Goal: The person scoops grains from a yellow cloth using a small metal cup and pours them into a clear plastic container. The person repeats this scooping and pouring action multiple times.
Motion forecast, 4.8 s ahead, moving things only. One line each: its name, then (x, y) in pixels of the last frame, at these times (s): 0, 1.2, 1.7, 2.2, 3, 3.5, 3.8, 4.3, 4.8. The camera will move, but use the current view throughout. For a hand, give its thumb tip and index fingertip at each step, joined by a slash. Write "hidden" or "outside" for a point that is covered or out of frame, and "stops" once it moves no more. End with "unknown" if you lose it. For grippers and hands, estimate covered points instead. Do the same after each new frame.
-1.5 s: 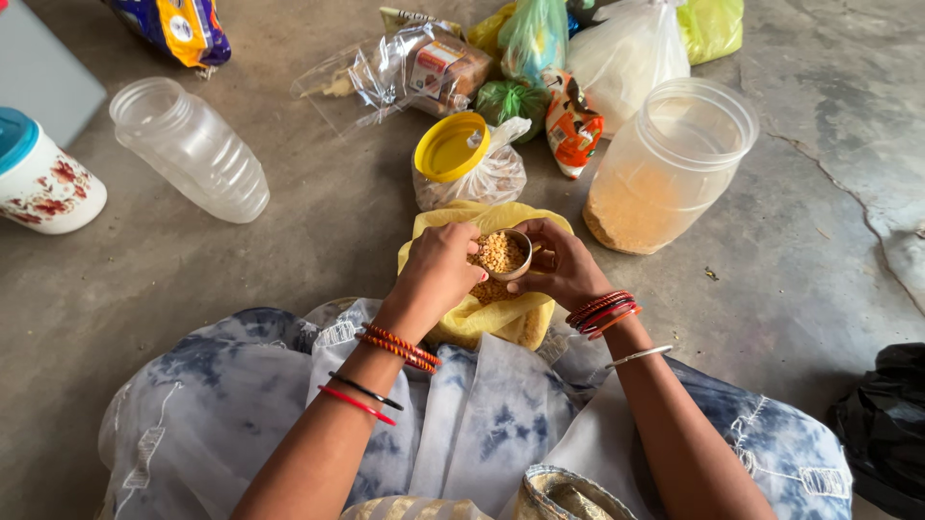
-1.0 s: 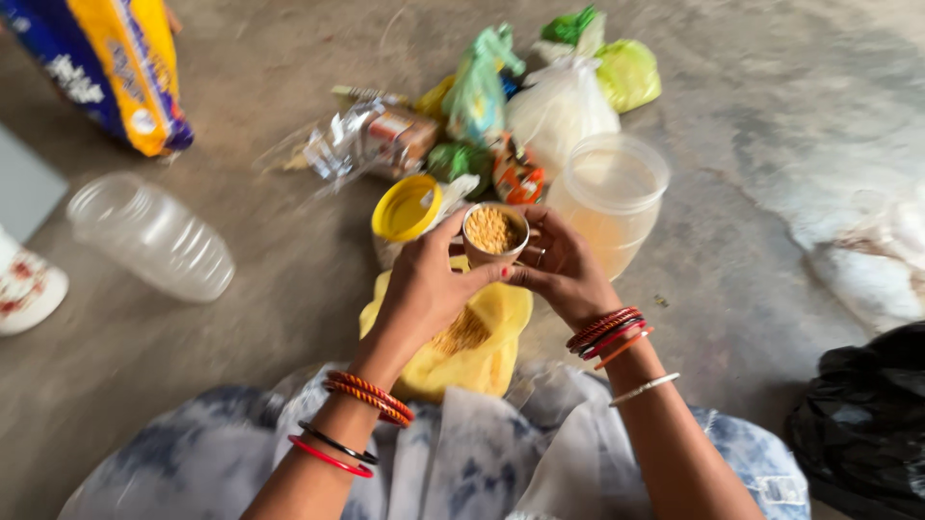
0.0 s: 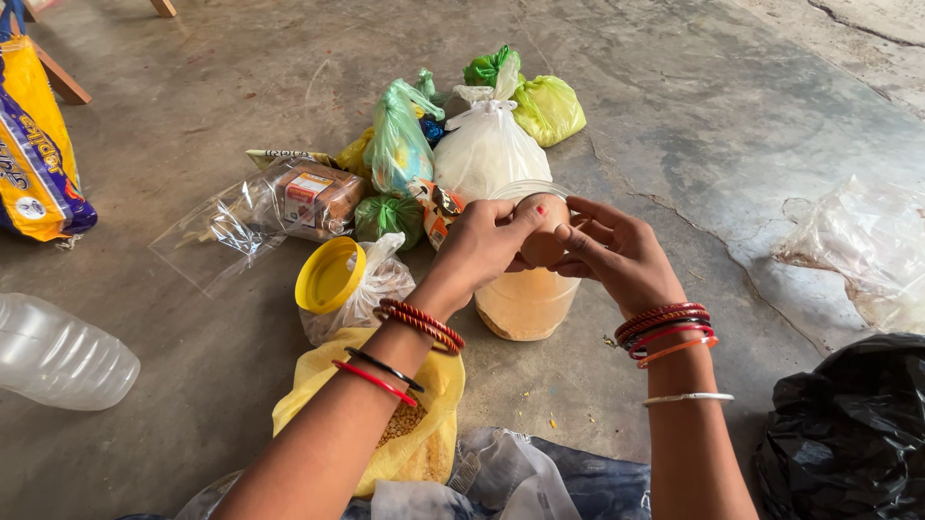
small copper-colored metal cup: (542, 227) (498, 229) (375, 327) (349, 375) (385, 356) (368, 398) (370, 396) (375, 369) (361, 328)
left hand: (541, 209)/(539, 228) (485, 287)/(504, 267) (370, 378)/(365, 324) (352, 408)/(346, 363) (371, 400)/(351, 361) (364, 432)/(343, 376) (366, 431)/(341, 377) (366, 413)/(339, 363) (354, 356)/(319, 308)
right hand: (563, 229)/(561, 202) (526, 227)/(523, 206) (389, 356)/(383, 288) (355, 399)/(360, 342) (394, 365)/(369, 333) (367, 399)/(343, 378) (400, 398)/(362, 362) (386, 404)/(369, 342) (370, 364)/(369, 294)

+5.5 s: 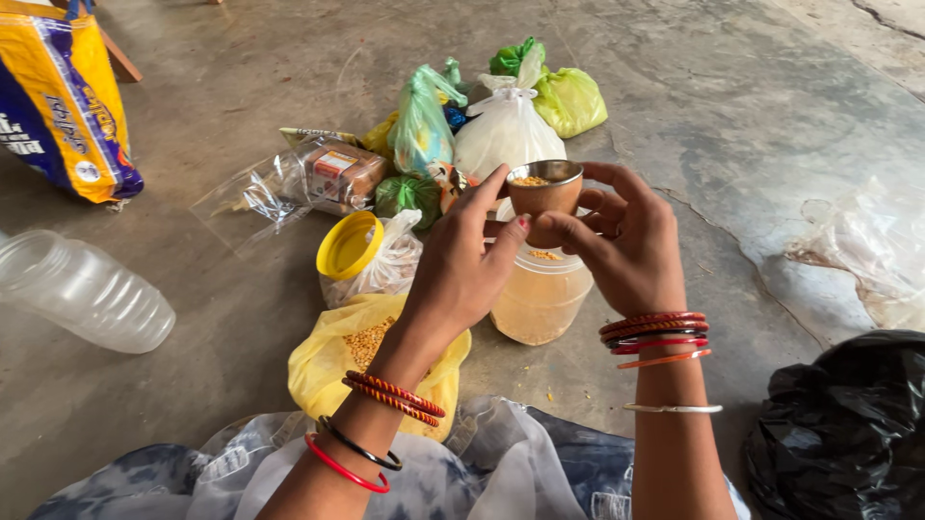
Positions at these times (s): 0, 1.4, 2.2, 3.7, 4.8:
small copper-colored metal cup: (545, 196) (548, 222) (440, 272) (390, 318) (394, 360)
left hand: (524, 221)/(506, 166) (571, 251)/(516, 221) (455, 315)/(406, 240) (373, 340)/(368, 315) (380, 397)/(378, 375)
right hand: (550, 216)/(571, 170) (573, 191)/(570, 210) (453, 255)/(461, 213) (408, 328)/(381, 290) (391, 359)/(382, 351)

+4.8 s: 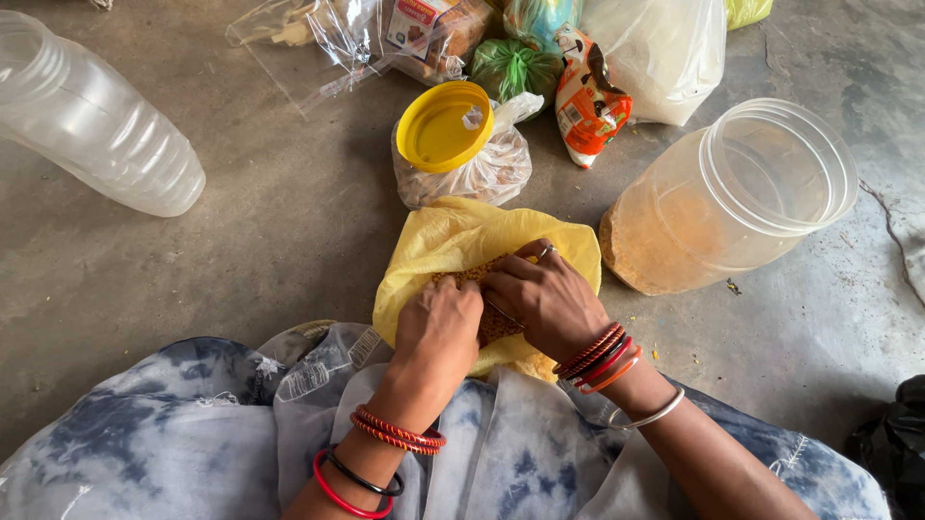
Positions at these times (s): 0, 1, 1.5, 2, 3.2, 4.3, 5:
small copper-colored metal cup: (502, 300) (519, 284) (525, 281) (556, 277) outside (851, 183) (811, 199)
left hand: (462, 332)/(462, 306) (499, 327)/(478, 291) (518, 322)/(490, 243) (550, 329)/(516, 230) outside (923, 205)/(841, 145) (761, 262)/(904, 136)
right hand: (498, 299)/(485, 285) (523, 324)/(504, 257) (525, 328)/(502, 249) (561, 338)/(540, 226) outside outside/(835, 179) (792, 213)/(757, 152)

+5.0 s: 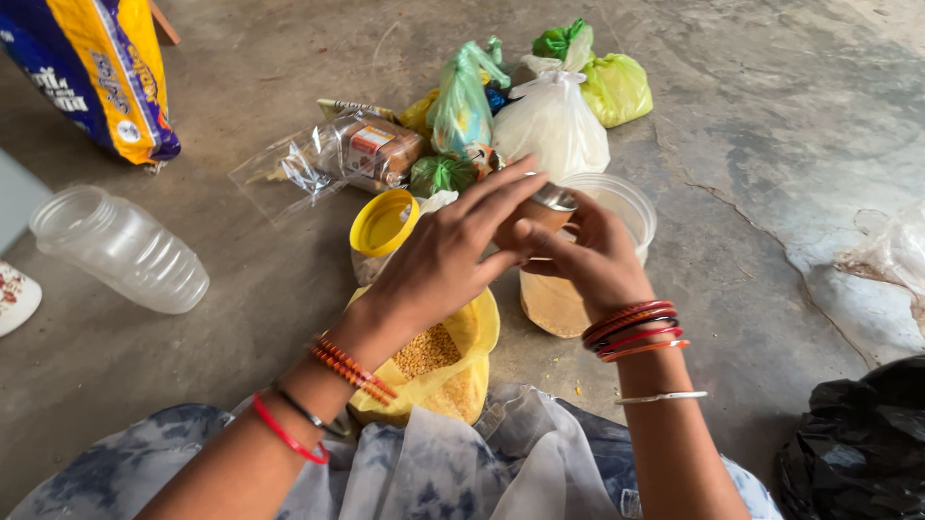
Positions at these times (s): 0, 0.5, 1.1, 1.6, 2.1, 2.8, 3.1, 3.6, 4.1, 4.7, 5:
small copper-colored metal cup: (538, 217) (432, 278) (439, 292) (421, 288) (429, 297) (433, 340) (423, 361) (418, 347) (427, 322) (449, 257) (530, 203)
left hand: (517, 259)/(536, 173) (418, 324)/(399, 251) (395, 371)/(365, 292) (423, 357)/(410, 309) (396, 410)/(374, 333) (403, 375)/(398, 352) (397, 375)/(399, 369) (414, 366)/(396, 350) (420, 352)/(399, 313) (474, 282)/(424, 220) (568, 230)/(502, 153)
right hand: (529, 227)/(529, 195) (424, 304)/(432, 259) (430, 321)/(450, 259) (417, 320)/(424, 271) (424, 328)/(433, 276) (454, 357)/(424, 322) (433, 377)/(412, 339) (443, 368)/(411, 316) (443, 358)/(417, 301) (457, 294)/(449, 212) (532, 245)/(543, 160)

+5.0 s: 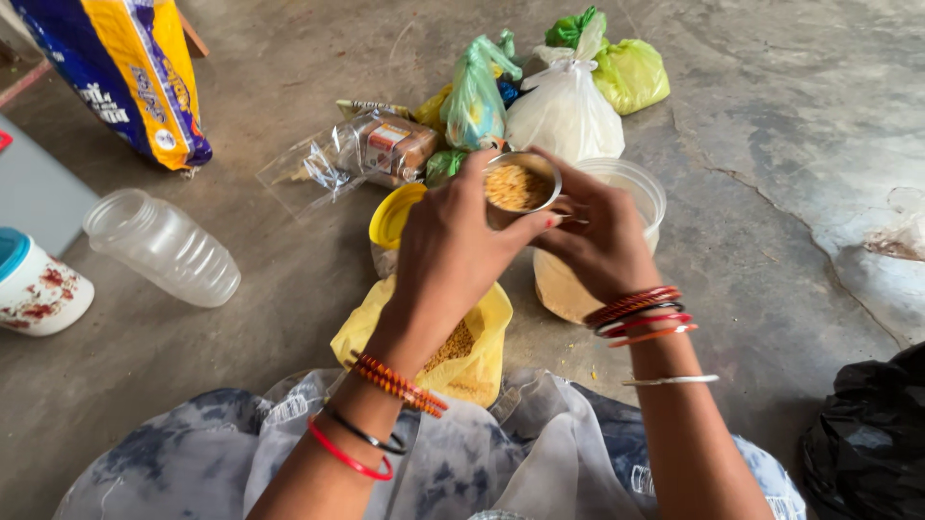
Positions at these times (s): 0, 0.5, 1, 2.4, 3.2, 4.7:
small copper-colored metal cup: (520, 192) (642, 159) (653, 176) (535, 188) (429, 295) (430, 309)
left hand: (554, 215)/(492, 147) (682, 179)/(621, 134) (585, 215)/(580, 213) (500, 231)/(500, 216) (421, 328)/(414, 296) (421, 344)/(420, 320)
right hand: (523, 231)/(532, 152) (636, 197)/(654, 128) (632, 208)/(675, 149) (531, 231)/(549, 145) (434, 328)/(423, 272) (444, 312)/(422, 290)

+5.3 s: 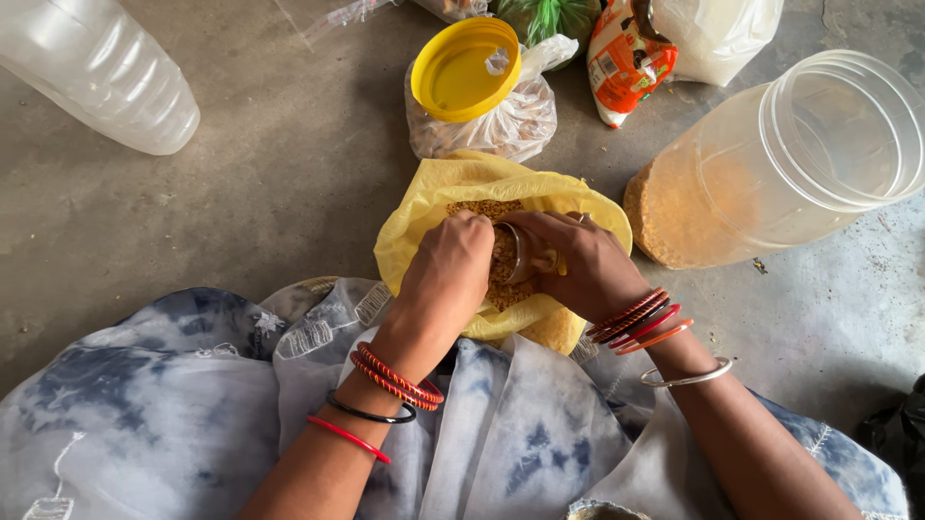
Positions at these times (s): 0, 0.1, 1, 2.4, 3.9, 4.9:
small copper-colored metal cup: (517, 253) (516, 251) (582, 200) outside outside (539, 256)
left hand: (472, 247)/(478, 242) (477, 241)/(479, 242) (579, 253)/(553, 150) outside (786, 189)/(798, 138) (493, 274)/(490, 249)
right hand: (525, 282)/(503, 215) (530, 288)/(514, 216) (574, 251)/(580, 156) outside outside (552, 284)/(534, 216)

